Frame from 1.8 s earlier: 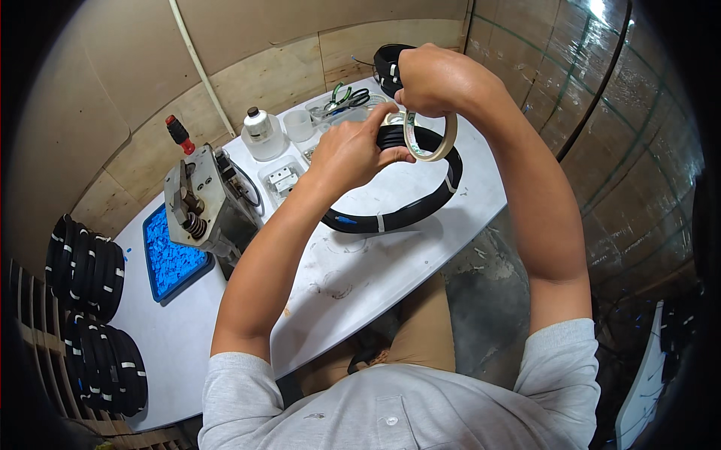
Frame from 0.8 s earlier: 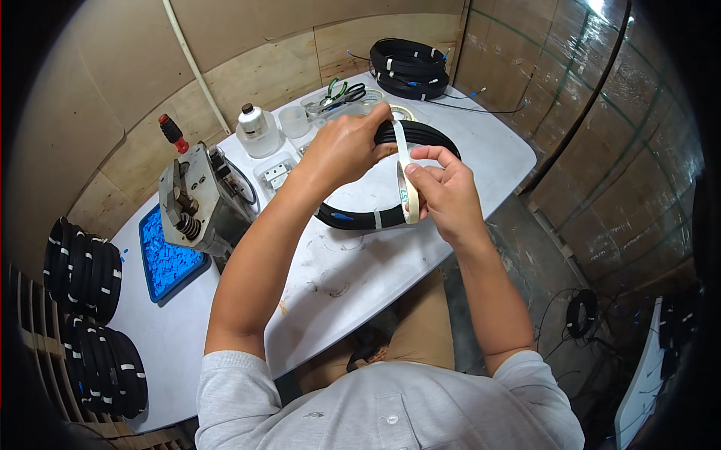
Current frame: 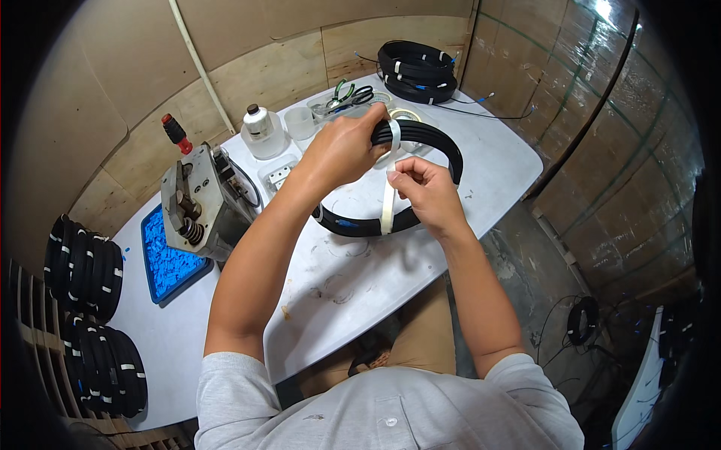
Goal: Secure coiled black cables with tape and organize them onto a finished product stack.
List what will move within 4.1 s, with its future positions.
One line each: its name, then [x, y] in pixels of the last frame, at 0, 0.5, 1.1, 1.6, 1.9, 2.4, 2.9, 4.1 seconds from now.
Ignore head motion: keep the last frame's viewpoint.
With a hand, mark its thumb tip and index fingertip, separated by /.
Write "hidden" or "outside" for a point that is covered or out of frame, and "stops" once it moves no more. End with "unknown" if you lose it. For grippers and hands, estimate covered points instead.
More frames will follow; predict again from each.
roll of white masking tape: [389, 205] [390, 203] [380, 190] [381, 179] [394, 165] [398, 126] [404, 122] [405, 186]
left hand: [383, 149]/[381, 121] [385, 147]/[382, 120] [393, 155]/[383, 130] [369, 153]/[366, 138] [379, 156]/[376, 140] [378, 155]/[371, 144] [379, 153]/[369, 144] [386, 153]/[377, 142]
right hand: [389, 167]/[391, 182] [397, 158]/[397, 177] [394, 166]/[391, 159] [413, 106]/[418, 114] [382, 130]/[369, 132] [385, 123]/[383, 116] [389, 97]/[387, 94] [418, 165]/[412, 163]

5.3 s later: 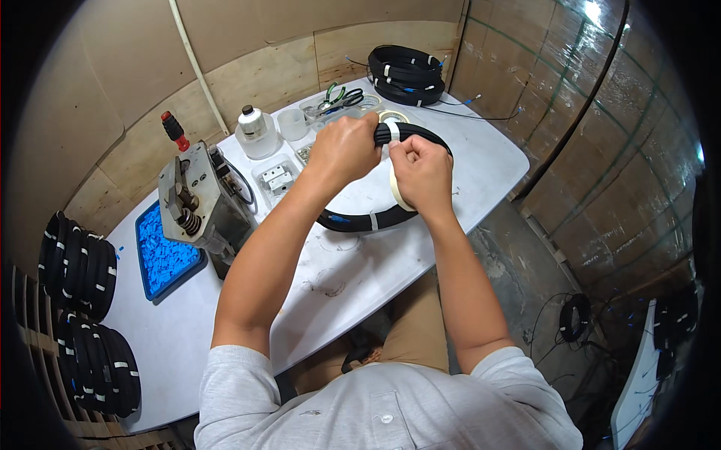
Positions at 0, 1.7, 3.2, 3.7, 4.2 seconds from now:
black cable coil with white tape bands: [381, 177] [378, 176] [402, 186] [387, 178] [386, 177]
roll of white masking tape: [403, 188] [402, 154] [397, 116] stops
left hand: [372, 142]/[366, 132] [395, 142]/[370, 127] [372, 189]/[364, 173] [379, 156]/[373, 142] [332, 170]/[333, 152]
right hand: [393, 143]/[399, 160] [398, 142]/[394, 106] [399, 128]/[394, 118] [417, 159]/[404, 138] [421, 151]/[410, 133]

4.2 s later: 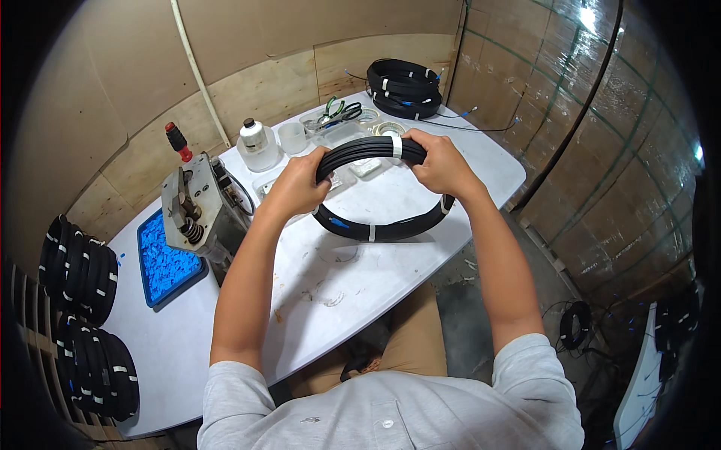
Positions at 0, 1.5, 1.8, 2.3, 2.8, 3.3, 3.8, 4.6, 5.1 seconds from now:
black cable coil with white tape bands: [381, 189] [385, 187] [374, 186] [380, 186] [374, 176] [360, 187] [372, 182] stops
left hand: [328, 182]/[329, 165] [353, 160]/[340, 160] [340, 156]/[330, 157] [347, 159]/[333, 160] [331, 175]/[312, 158] [331, 166]/[316, 160] [332, 165]/[322, 168] [332, 157]/[326, 153] [333, 158]/[326, 153]
right hand: [414, 163]/[403, 145] [427, 166]/[431, 163] [419, 162]/[423, 157] [424, 166]/[427, 162] [426, 182]/[425, 186] [392, 166]/[393, 140] [415, 158]/[414, 151] stops

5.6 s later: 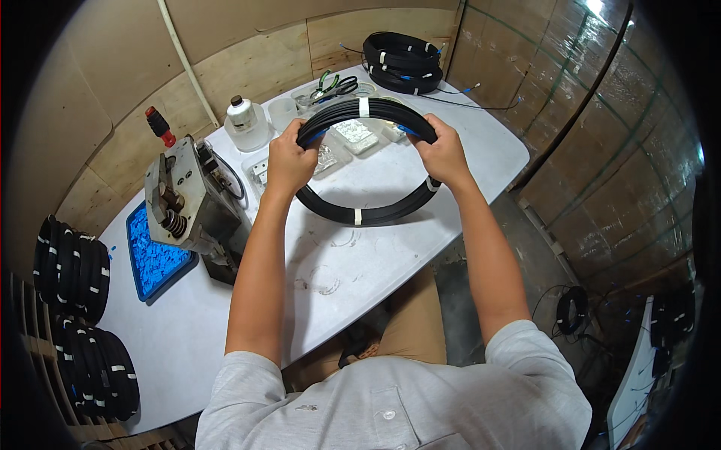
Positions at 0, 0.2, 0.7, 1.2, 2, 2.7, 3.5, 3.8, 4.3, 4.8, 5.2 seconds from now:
black cable coil with white tape bands: [366, 161] [365, 157] [353, 158] [351, 160] [360, 158] [346, 159] [354, 159] [355, 159] [358, 158] [360, 158] [364, 159]
left hand: [323, 138]/[313, 125] [321, 155]/[304, 142] [313, 142]/[304, 141] [313, 138]/[308, 136] [321, 135]/[312, 131] [299, 141]/[289, 142] [308, 138]/[303, 130] [310, 138]/[305, 132] [314, 136]/[307, 131] [318, 132]/[309, 129] [323, 130]/[315, 127]
right hand: [413, 136]/[413, 131] [420, 143]/[421, 142] [398, 144]/[409, 111] [381, 132]/[386, 121] [388, 129]/[392, 117] [390, 145]/[403, 120] [391, 133]/[381, 102] [388, 130]/[381, 100] [397, 127]/[387, 103] [397, 127]/[392, 104] [406, 130]/[401, 107]

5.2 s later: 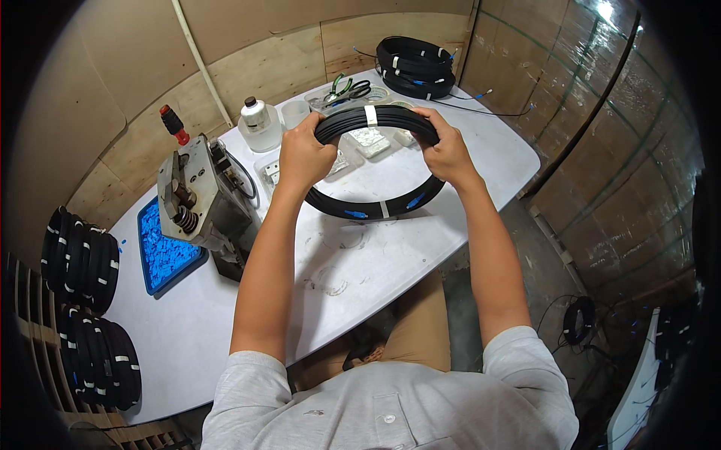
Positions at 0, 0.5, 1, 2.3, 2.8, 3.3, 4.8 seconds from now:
black cable coil with white tape bands: [374, 162] [368, 160] [361, 166] [375, 165] [373, 148] [364, 164] [360, 176]
left hand: [334, 133]/[326, 129] [322, 153]/[295, 132] [327, 141]/[314, 146] [347, 140]/[332, 114] [318, 177]/[310, 161] [307, 177]/[307, 175] [287, 170]/[291, 178]
right hand: [416, 135]/[411, 112] [422, 142]/[424, 130] [396, 145]/[408, 110] [414, 136]/[405, 114] [435, 137]/[436, 129] [420, 159]/[425, 159] [454, 149]/[432, 157]

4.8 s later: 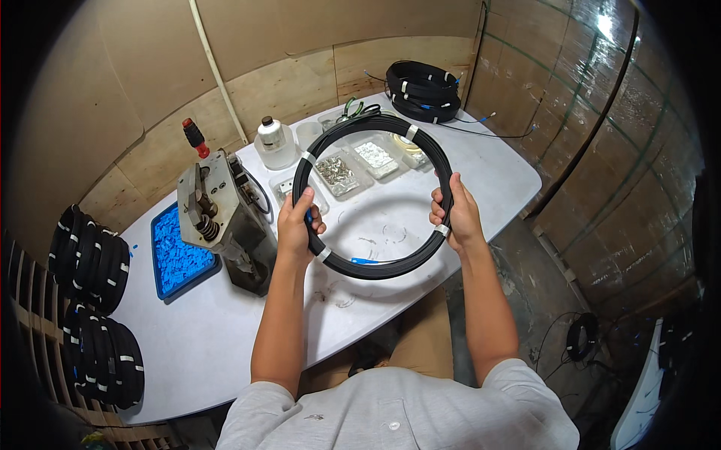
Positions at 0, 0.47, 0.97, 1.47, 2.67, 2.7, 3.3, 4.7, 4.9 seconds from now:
black cable coil with white tape bands: [373, 196] [377, 197] [382, 209] [383, 177] [375, 184] [374, 183] [376, 192] [377, 202] [373, 196]
left hand: [307, 187]/[309, 195] [319, 194]/[320, 194] [291, 187]/[303, 180] [311, 199]/[315, 212] [317, 198]/[315, 202] [317, 197]/[315, 202] [290, 187]/[293, 175] [299, 193]/[300, 181] [294, 190]/[294, 178]
right hand: [459, 172]/[439, 179] [459, 176]/[442, 174] [467, 182]/[449, 166] [455, 178]/[445, 185] [454, 175]/[438, 172] [453, 176]/[438, 172] [461, 189]/[453, 159] [455, 176]/[445, 164] [454, 176]/[445, 160]

